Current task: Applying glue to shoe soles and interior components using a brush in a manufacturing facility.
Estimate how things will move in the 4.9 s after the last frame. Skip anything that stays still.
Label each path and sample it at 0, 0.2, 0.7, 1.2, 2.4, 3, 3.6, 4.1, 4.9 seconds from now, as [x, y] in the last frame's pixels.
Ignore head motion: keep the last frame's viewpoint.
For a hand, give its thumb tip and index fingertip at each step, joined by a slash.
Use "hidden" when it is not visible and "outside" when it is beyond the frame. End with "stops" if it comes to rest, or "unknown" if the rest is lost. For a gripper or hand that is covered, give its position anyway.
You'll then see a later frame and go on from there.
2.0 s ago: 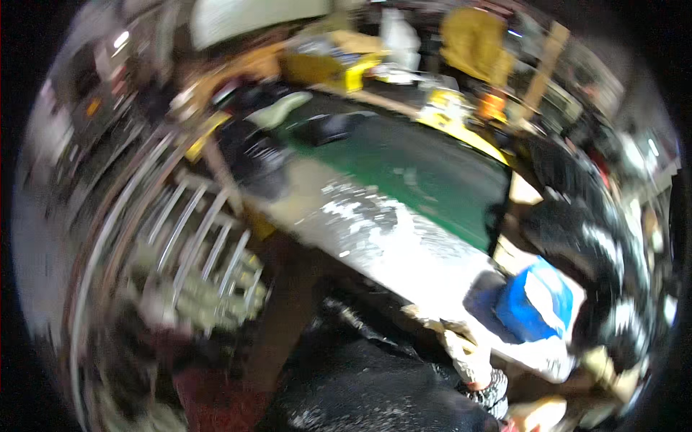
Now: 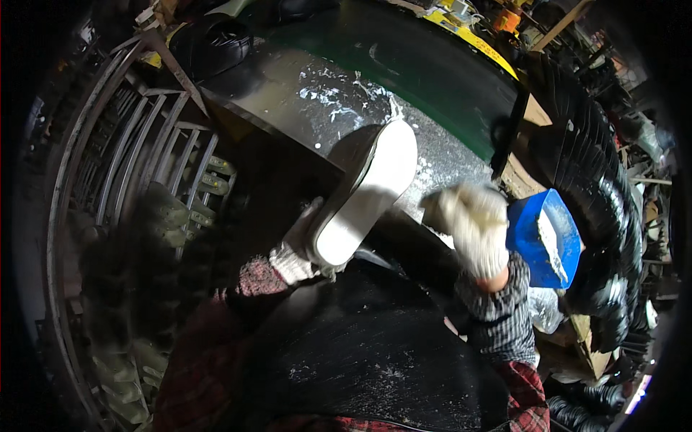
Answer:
wooden-handled glue brush: [438, 211] [383, 265] [451, 171] [403, 200] [487, 251] [568, 262] [570, 276] [428, 125] [420, 159]
green shoe last with white insole: [365, 192] [370, 186] [359, 198] [337, 149] [286, 3] stops
black shoe upper: [213, 45] [213, 45] [213, 45] [213, 45] [260, 66] [304, 52] [328, 151] [338, 172] [414, 151]
left hand: [313, 203]/[349, 214] [322, 193]/[357, 207] [295, 204]/[335, 214] [288, 154]/[315, 165] [236, 51]/[236, 36] [287, 88]/[295, 91] [329, 183]/[331, 165] [338, 182]/[335, 188] [363, 186]/[360, 181]
right hand: [416, 223]/[412, 210] [428, 239]/[419, 220] [463, 184]/[458, 177] [424, 229]/[422, 213] [476, 271]/[489, 250] [570, 251]/[567, 257] [573, 282]/[575, 279] [447, 144]/[451, 121] [402, 216]/[398, 169]

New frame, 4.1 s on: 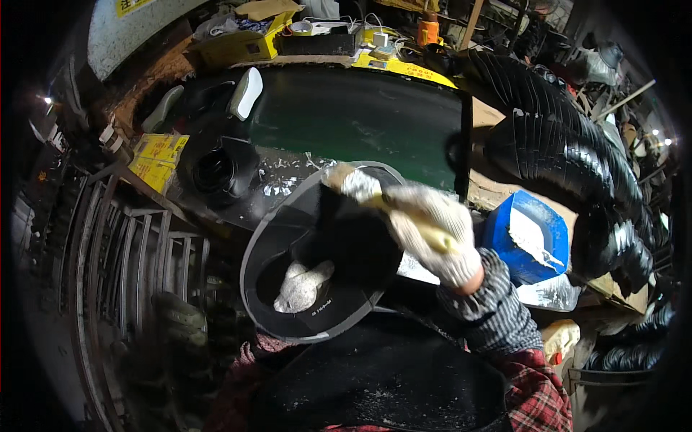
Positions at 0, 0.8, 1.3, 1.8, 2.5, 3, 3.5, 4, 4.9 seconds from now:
wooden-handled glue brush: [378, 203] [363, 266] [425, 296] [439, 264] [376, 278] [449, 267] [557, 256] [377, 242] [362, 310]
black shoe upper: [322, 254] [378, 232] [369, 225] [346, 164] [275, 127] [225, 103] stops
green shoe last with white insole: hidden hidden hidden hidden [121, 368] [152, 315] [342, 240] [337, 267] [348, 254]
left hand: [325, 263]/[324, 268] [344, 268]/[341, 262] [357, 253]/[356, 239] [335, 181]/[337, 173] [147, 361]/[130, 366] [145, 362]/[152, 345] [291, 274]/[324, 267] [317, 291]/[339, 296] [299, 281]/[337, 288]
right hand: [400, 215]/[399, 191] [361, 314]/[349, 277] [465, 283]/[461, 274] [455, 279]/[454, 269] [397, 278]/[396, 272] [477, 266]/[473, 258] [566, 243]/[564, 249] [387, 254]/[386, 237] [385, 311]/[377, 297]

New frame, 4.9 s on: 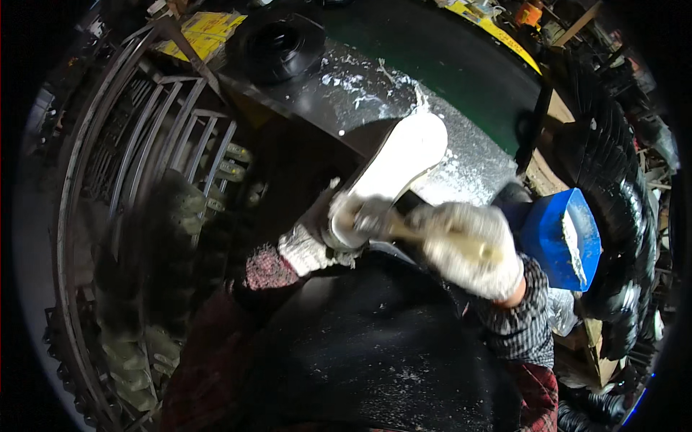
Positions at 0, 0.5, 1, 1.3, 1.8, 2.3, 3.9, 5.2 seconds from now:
wooden-handled glue brush: [405, 229] [463, 185] [425, 172] [486, 208] [496, 228] [594, 256] [516, 223] [514, 172]
green shoe last with white insole: [389, 173] [386, 186] [381, 114] [387, 15] stops
black shoe upper: [277, 45] [277, 45] [277, 45] [277, 45] [281, 43] [313, 76] [435, 139] [376, 7]
left hand: [328, 182]/[370, 202] [319, 188]/[358, 204] [327, 124]/[340, 116] [305, 15]/outside [257, 28]/[256, 23] [310, 100]/[310, 92] [401, 116]/[416, 117] [381, 99]/[379, 95]
right hand: [433, 238]/[427, 220] [486, 187]/[481, 180] [442, 212]/[443, 188] [500, 235]/[501, 220] [511, 254]/[514, 241] [603, 262]/[600, 263] [520, 236]/[516, 221] [500, 215]/[501, 197]

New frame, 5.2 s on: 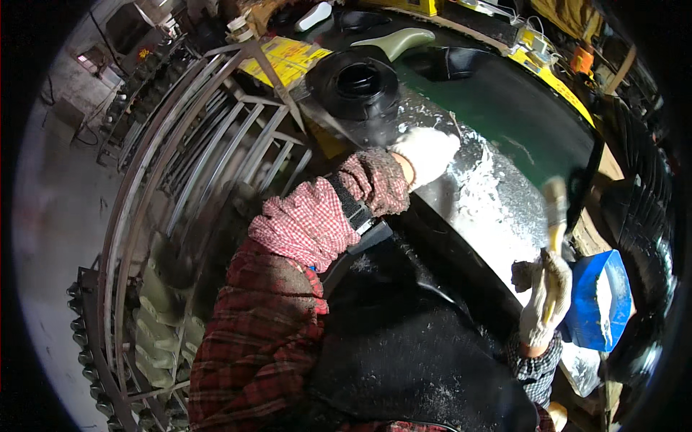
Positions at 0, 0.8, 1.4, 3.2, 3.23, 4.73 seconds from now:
wooden-handled glue brush: [556, 232] [424, 211] [410, 226] [455, 241] [460, 237] [465, 222]
left hand: [446, 154]/[444, 149] [427, 366]/[432, 346] [421, 365]/[430, 345] [413, 370]/[430, 357] [413, 370]/[431, 357] [450, 408]/[463, 394]
right hand: [538, 272]/[542, 255] [375, 330]/[411, 278] [383, 319]/[403, 279] [435, 271]/[448, 260] [437, 270]/[453, 259] [435, 283]/[450, 252]

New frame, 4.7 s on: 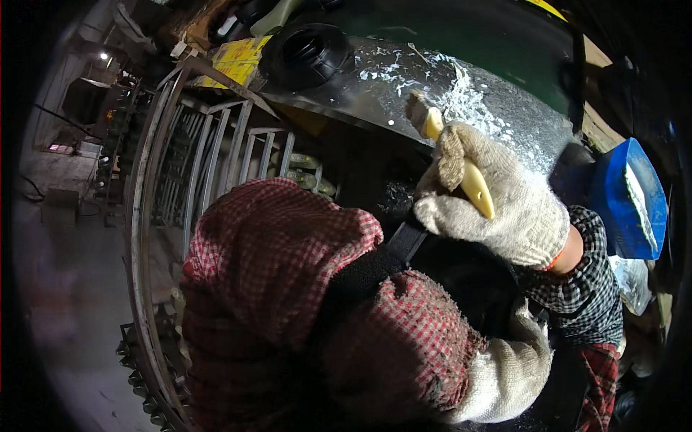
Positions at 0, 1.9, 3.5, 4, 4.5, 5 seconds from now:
wooden-handled glue brush: [436, 130] [445, 79] [433, 105] [398, 116] [551, 95] [465, 154]
left hand: [499, 359]/[510, 340] [424, 65]/[416, 66] [386, 49]/[402, 40] [471, 103]/[464, 89] [408, 17]/[429, 28] [335, 33]/[342, 27]
right hand: [423, 212]/[432, 171] [398, 167]/[404, 147] [420, 178]/[417, 166] [396, 198]/[390, 188] [469, 172]/[502, 145] [424, 213]/[442, 173]

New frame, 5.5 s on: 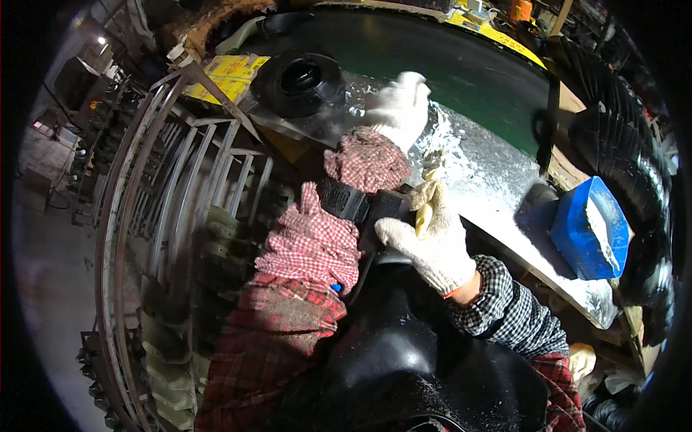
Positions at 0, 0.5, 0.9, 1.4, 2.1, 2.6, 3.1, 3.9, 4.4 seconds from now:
wooden-handled glue brush: [427, 194] [464, 195] [535, 231] [512, 224] [659, 269] [625, 242] [619, 276] [501, 98] [401, 227]
black shoe upper: [299, 83] [299, 83] [299, 83] [279, 59] [475, 109] [453, 110] [421, 115] [418, 166] [446, 142]
left hand: [426, 84]/[417, 78] [369, 66]/[379, 67] [273, 66]/[252, 55] [258, 66]/[253, 62] [426, 118]/[454, 130] [408, 135]/[421, 147] [402, 137]/[413, 142] [413, 181]/[421, 169] [418, 171]/[428, 162]
right hand: [380, 228]/[410, 181] [426, 245]/[447, 220] [545, 261]/[542, 246] [531, 247]/[527, 240] [653, 302]/[658, 286] [641, 249]/[640, 242] [639, 297]/[633, 296] [521, 122]/[514, 111] [446, 247]/[447, 213]

